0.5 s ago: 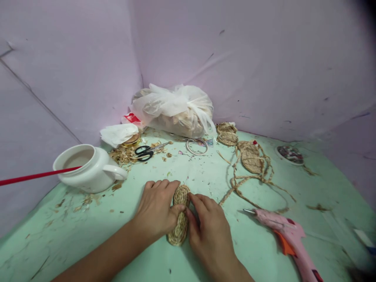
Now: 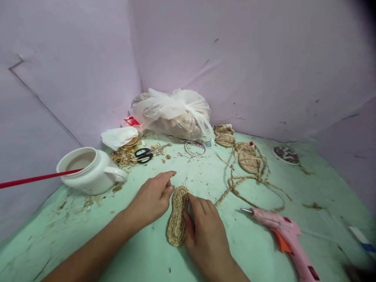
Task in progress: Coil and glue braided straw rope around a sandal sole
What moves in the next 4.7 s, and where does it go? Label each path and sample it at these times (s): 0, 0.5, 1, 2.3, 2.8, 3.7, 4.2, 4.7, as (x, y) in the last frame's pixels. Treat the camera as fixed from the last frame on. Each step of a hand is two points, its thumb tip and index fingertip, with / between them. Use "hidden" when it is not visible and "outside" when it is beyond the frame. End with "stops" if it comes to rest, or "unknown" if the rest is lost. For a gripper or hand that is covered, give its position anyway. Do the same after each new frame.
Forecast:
coiled straw sandal sole: (177, 216) (180, 219) (186, 220) (195, 212) (193, 210) (195, 211) (191, 210) (191, 210)
pink hot glue gun: (284, 231) (284, 231) (284, 231) (286, 232) (264, 236) (245, 229) (239, 229) (240, 229)
left hand: (170, 185)/(177, 176) (170, 206)/(185, 183) (169, 199)/(176, 178) (173, 202)/(180, 180) (173, 202)/(180, 180) (171, 203)/(181, 180) stops
right hand: (191, 212)/(184, 198) (194, 216)/(181, 190) (194, 240)/(197, 210) (285, 244)/(287, 238) (294, 250)/(265, 246) (252, 246)/(235, 246) (245, 245)/(231, 249) (247, 246)/(235, 249)

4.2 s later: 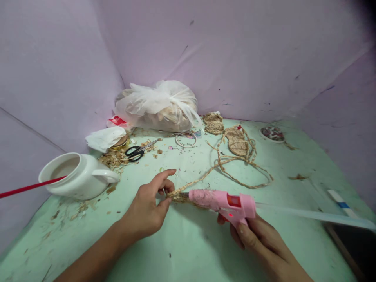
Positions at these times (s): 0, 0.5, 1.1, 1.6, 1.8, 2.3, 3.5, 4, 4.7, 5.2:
pink hot glue gun: (230, 208) (231, 208) (241, 208) (246, 209) (250, 208) (253, 210) (261, 208) (259, 209) (269, 205) (255, 202)
left hand: (166, 197)/(174, 173) (165, 197)/(174, 173) (164, 196)/(172, 173) (165, 194)/(172, 172) (164, 193)/(171, 172) (165, 192)/(171, 171) (166, 191)/(168, 171) (166, 192)/(168, 171) (172, 196)/(171, 173) (160, 202)/(159, 181)
right hand: (234, 222)/(224, 227) (236, 222)/(227, 227) (248, 222)/(236, 231) (253, 223)/(241, 234) (256, 223)/(248, 237) (260, 224)/(259, 240) (270, 219)/(266, 237) (268, 221)/(257, 234) (278, 215)/(279, 219) (200, 189)/(193, 188)

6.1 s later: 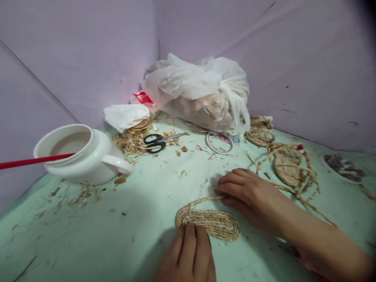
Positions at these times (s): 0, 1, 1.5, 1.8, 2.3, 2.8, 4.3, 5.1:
braided straw rope: (285, 186) (292, 191) (298, 196) (300, 197) (294, 200) (296, 201) (300, 203) (300, 203)
left hand: (202, 257)/(205, 236) (195, 252)/(208, 229) unknown
right hand: (225, 193)/(218, 198) (243, 210)/(235, 221) (250, 220)/(238, 219) (254, 226)/(243, 233) (227, 239)/(215, 216) (226, 239)/(221, 223) (219, 236)/(210, 181) (259, 260)/(254, 265)

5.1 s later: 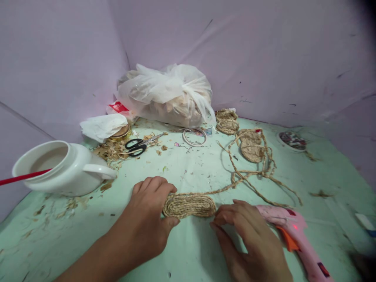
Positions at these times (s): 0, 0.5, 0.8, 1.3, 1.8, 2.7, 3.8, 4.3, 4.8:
coiled straw sandal sole: (189, 206) (189, 205) (193, 204) (192, 207) (194, 208) (196, 210) (183, 206) (186, 206) (194, 208)
left hand: (169, 215)/(176, 196) (174, 213)/(183, 191) (172, 214)/(184, 206) (179, 218)/(182, 219) (175, 212)/(186, 205) (182, 217)/(187, 204) (172, 210)/(182, 196) (179, 215)/(185, 203) (183, 218)/(187, 205)
right hand: (225, 223)/(218, 225) (201, 213)/(197, 175) (226, 187)/(210, 175) (226, 201)/(206, 199) (228, 209)/(207, 211) (211, 226)/(205, 186) (193, 217)/(188, 177) (194, 218)/(188, 178) (201, 220)/(192, 181)

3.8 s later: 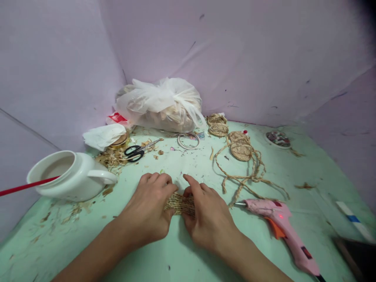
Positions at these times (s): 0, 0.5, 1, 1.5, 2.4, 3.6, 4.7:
coiled straw sandal sole: (179, 204) (182, 205) (189, 206) (193, 208) (189, 204) stops
left hand: (170, 209)/(178, 196) (176, 213)/(181, 202) (180, 215)/(183, 204) (182, 215)/(184, 206) (179, 211)/(183, 200) (178, 213)/(179, 205) (180, 216)/(181, 212)
right hand: (189, 214)/(184, 178) (190, 216)/(183, 179) (196, 217)/(187, 181) (216, 206)/(212, 175) (202, 214)/(193, 194) (195, 211)/(187, 206) (195, 209)/(187, 216)

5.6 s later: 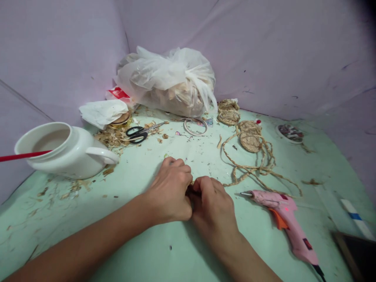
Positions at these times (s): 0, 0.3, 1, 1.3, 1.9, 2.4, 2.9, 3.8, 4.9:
left hand: (185, 199)/(187, 196) (183, 199)/(187, 196) (182, 196)/(185, 196) (183, 195)/(184, 199) (183, 198)/(187, 191) (186, 197)/(189, 192) (185, 200)/(193, 164) (172, 161)/(165, 169) (215, 221)/(209, 240)
right hand: (200, 196)/(195, 197) (198, 196)/(194, 194) (203, 198)/(197, 201) (202, 200)/(193, 204) (238, 207)/(230, 207) (210, 200)/(205, 192) (196, 197)/(196, 184) (267, 220)/(263, 226) (243, 239)/(237, 229)

